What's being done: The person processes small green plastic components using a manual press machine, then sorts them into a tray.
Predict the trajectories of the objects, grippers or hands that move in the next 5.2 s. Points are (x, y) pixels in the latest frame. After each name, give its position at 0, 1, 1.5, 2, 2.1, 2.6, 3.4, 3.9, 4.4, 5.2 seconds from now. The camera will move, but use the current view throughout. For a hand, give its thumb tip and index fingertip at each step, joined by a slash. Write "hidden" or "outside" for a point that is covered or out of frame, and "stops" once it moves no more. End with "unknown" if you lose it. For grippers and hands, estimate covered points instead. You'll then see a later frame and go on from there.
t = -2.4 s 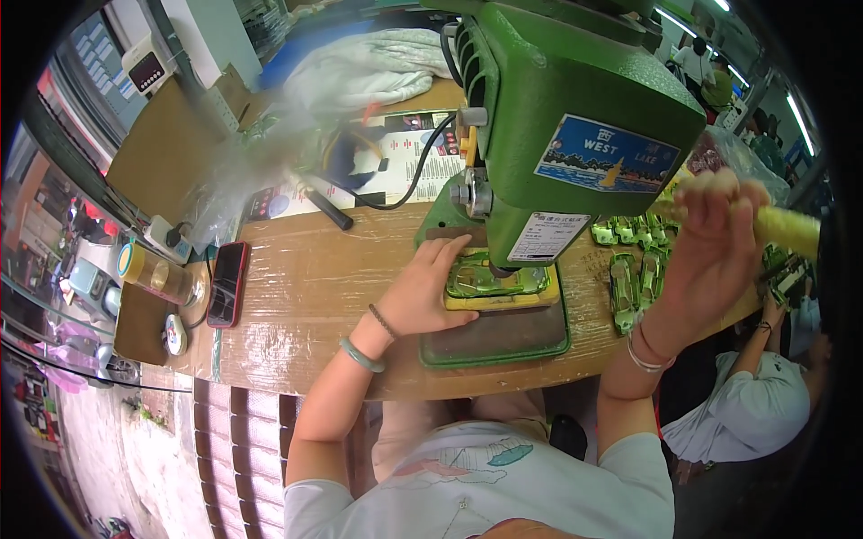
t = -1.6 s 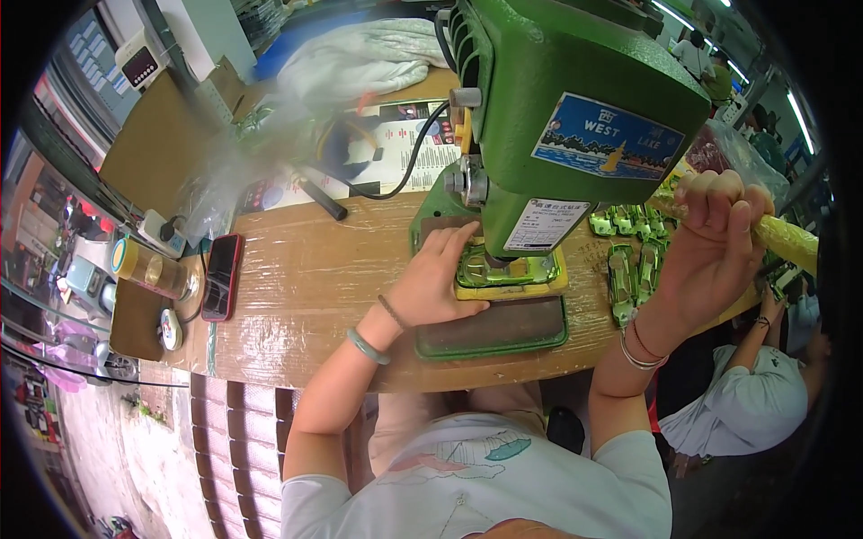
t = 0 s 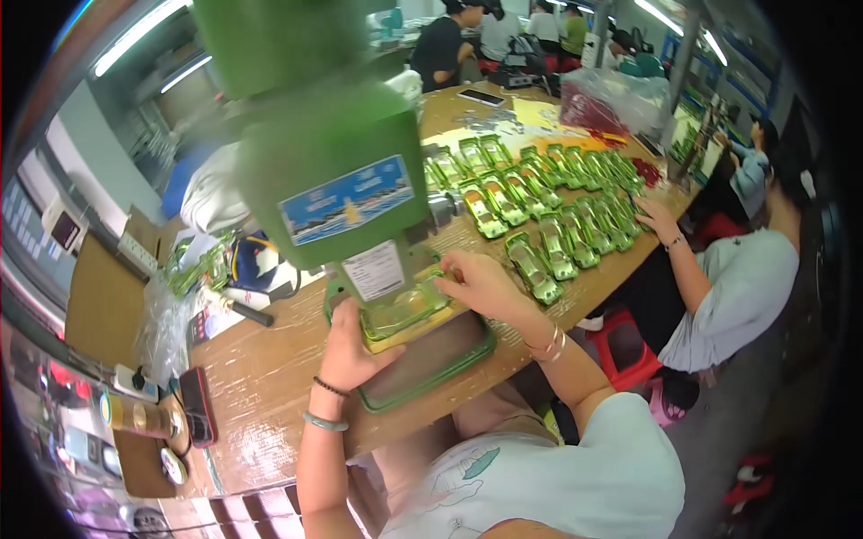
green toy car shell: (405, 307) (529, 140) hidden hidden hidden hidden hidden hidden hidden hidden
green toy car shell: hidden hidden hidden hidden hidden outside (397, 407) (386, 314) (411, 310) (415, 308)
left hand: (399, 349)/(367, 296) (355, 387)/(311, 327) outside outside outside outside (394, 442)/(359, 392) (381, 338)/(360, 293) (407, 347)/(375, 286) (411, 347)/(370, 278)
right hand: (443, 278)/(451, 269) (539, 131)/(538, 130) (495, 119)/(498, 113) (538, 290)/(520, 286) (542, 332)/(519, 326) (443, 456)/(410, 450) (420, 374)/(396, 371) (458, 280)/(463, 277) (451, 278)/(462, 273) (479, 6)/(456, 2)

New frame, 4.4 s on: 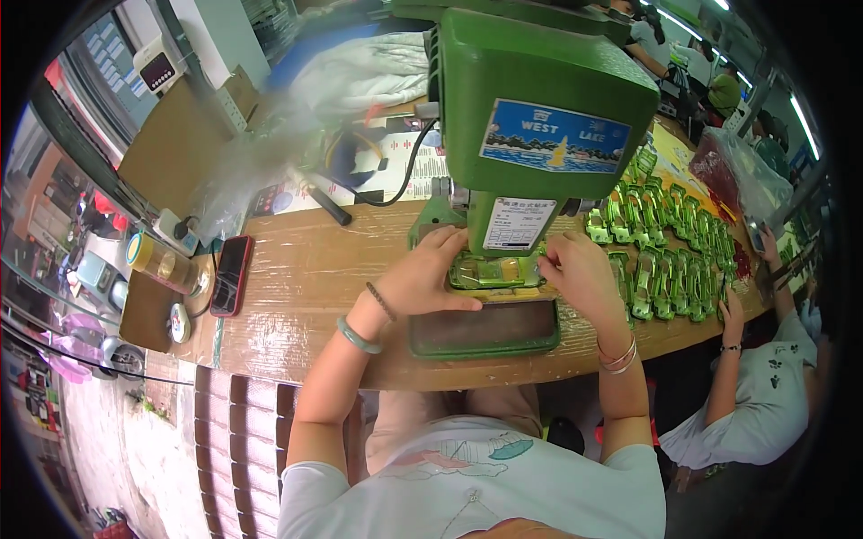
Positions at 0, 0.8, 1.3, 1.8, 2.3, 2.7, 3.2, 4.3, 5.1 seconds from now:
yellow-wrapped press lever: hidden (685, 39) (720, 169) (721, 231) (724, 248) (698, 277) (725, 205) (692, 292) hidden
left hand: (476, 306)/(472, 232) (479, 308)/(472, 223) (478, 307)/(469, 234) (476, 305)/(466, 240) (478, 303)/(469, 237) (478, 305)/(471, 237) (460, 305)/(455, 242) unknown
right hand: (545, 260)/(558, 261) (691, 29)/(665, 10) (785, 167)/(747, 102) (791, 274)/(773, 186) (783, 300)/(771, 231) (751, 337)/(734, 313) (777, 207)/(755, 192) (721, 345)/(721, 327) (566, 134)/(552, 131)

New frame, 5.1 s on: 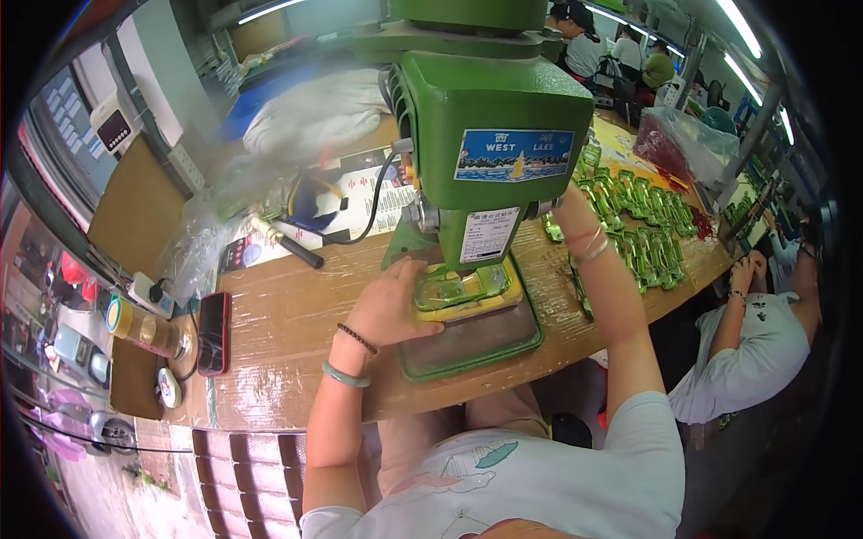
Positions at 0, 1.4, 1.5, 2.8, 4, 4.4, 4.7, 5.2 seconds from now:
green toy car shell: (461, 286) (503, 275) (504, 273) (583, 322) (693, 252) hidden hidden hidden
cardboard tray with dividers: (254, 482) (254, 482) (254, 482) (254, 482) (254, 482) (254, 482) (254, 482) outside
yellow jig block: (468, 296) (469, 293) (469, 293) (446, 290) stops
left hand: (435, 327)/(419, 265) (434, 329)/(421, 265) (434, 329)/(421, 265) (518, 391)/(513, 369) (393, 439)/(390, 434) (400, 464)/(390, 463) (375, 525)/(350, 527) outside
right hand: (516, 144)/(502, 144) (536, 254)/(531, 247) (539, 252)/(533, 245) (605, 339)/(596, 324) (702, 264)/(702, 263) (676, 275)/(674, 267) (414, 450)/(388, 438) (317, 402)/(305, 391)

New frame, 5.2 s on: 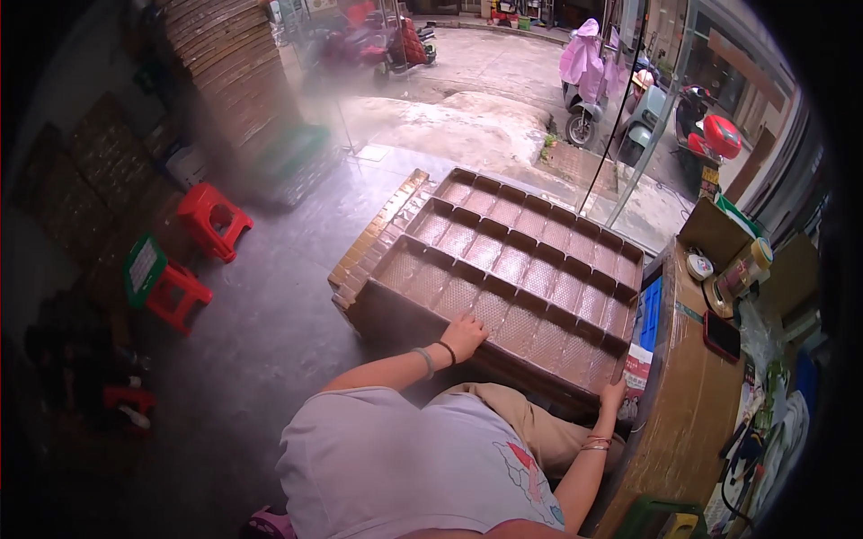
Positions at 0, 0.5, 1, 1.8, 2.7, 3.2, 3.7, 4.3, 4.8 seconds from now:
green toy car shell: hidden hidden hidden hidden (398, 278) (398, 278) (423, 281) (621, 506) (684, 507)
cardboard tray with dividers: (512, 280) (514, 249) (480, 198) (443, 182) (368, 226) (367, 228) (367, 228) (367, 228) hidden
left hand: (475, 340)/(478, 337) (466, 315)/(468, 313) (359, 241)/(358, 232) (477, 235)/(473, 231) (336, 240)/(327, 250) (392, 261)/(386, 256) (439, 267)/(430, 272) (596, 511)/(647, 499) (674, 503)/(707, 495)
right hand: (609, 381)/(619, 374) (604, 381)/(609, 368) (524, 289)/(550, 264) (470, 298)/(503, 264) (539, 404)/(541, 397) (540, 410)/(541, 403) (531, 410)/(537, 400) (615, 529)/(635, 522) outside

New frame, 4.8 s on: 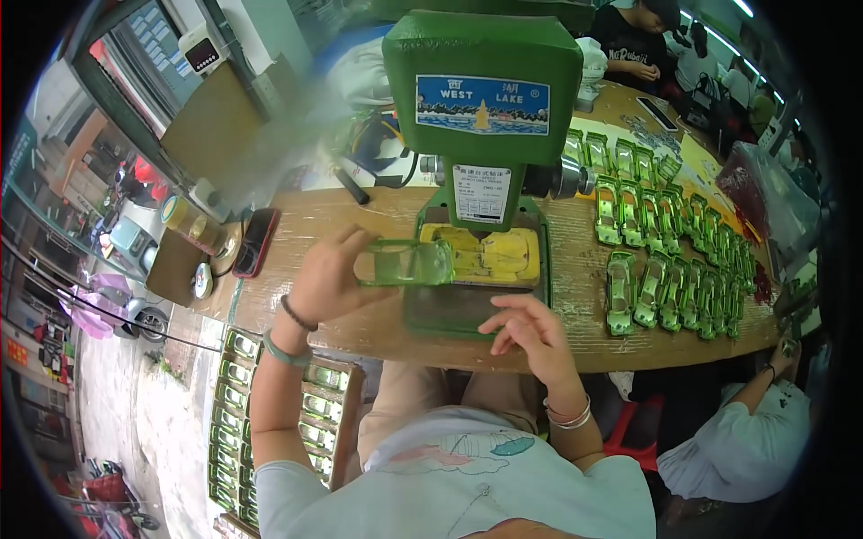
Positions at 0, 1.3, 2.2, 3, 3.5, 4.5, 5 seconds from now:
green toy car shell: (405, 263) (485, 257) (486, 258) (487, 258) (487, 258) (497, 258) (499, 258)
yellow-wrapped press lever: hidden hidden (687, 116) (678, 255) (697, 212) (691, 214) (677, 265)
left hand: (395, 293)/(382, 239) (463, 288)/(462, 212) (458, 288)/(456, 219) unknown
right hand: (510, 320)/(497, 295) (580, 214)/(581, 221) (755, 82)/(715, 69) (743, 351)/(718, 310) (778, 240)/(745, 227) (772, 262)/(742, 237) (733, 334)/(720, 297)

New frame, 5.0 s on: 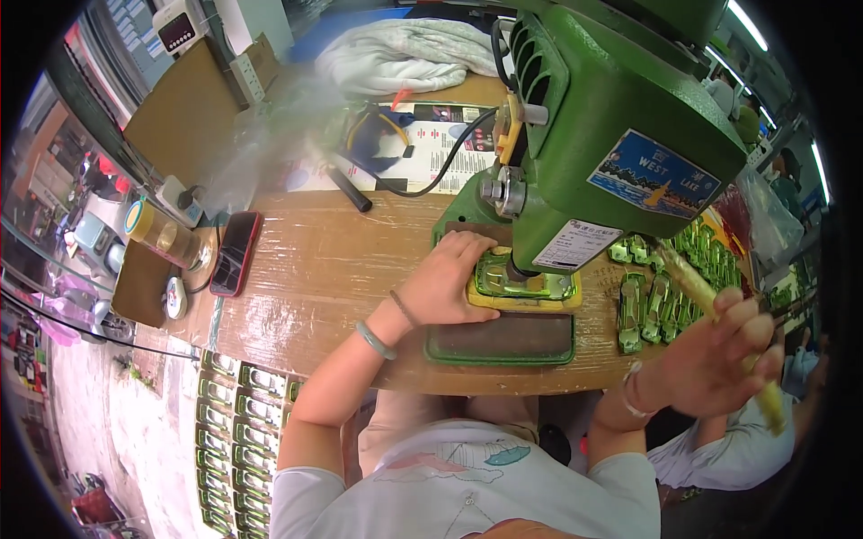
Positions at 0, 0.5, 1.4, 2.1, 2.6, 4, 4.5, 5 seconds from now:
green toy car shell: (523, 279) (528, 277) (559, 271) (614, 232) hidden hidden hidden hidden
green toy car shell: hidden hidden hidden hidden hidden (412, 390) (434, 357) (384, 306)
left hand: (491, 312)/(490, 241) (494, 312)/(498, 245) (474, 307)/(474, 238) (400, 220)/(402, 195) (415, 208)/(407, 203) (391, 425)/(386, 409) (435, 393)/(414, 338) (379, 339)/(345, 284)
right hand: (762, 382)/(756, 353) (598, 141)/(581, 145) (599, 271)/(603, 258) (620, 197)/(619, 190) (638, 216)/(638, 209) (446, 378)/(429, 363) (495, 363)/(475, 346) (526, 344)/(512, 328)

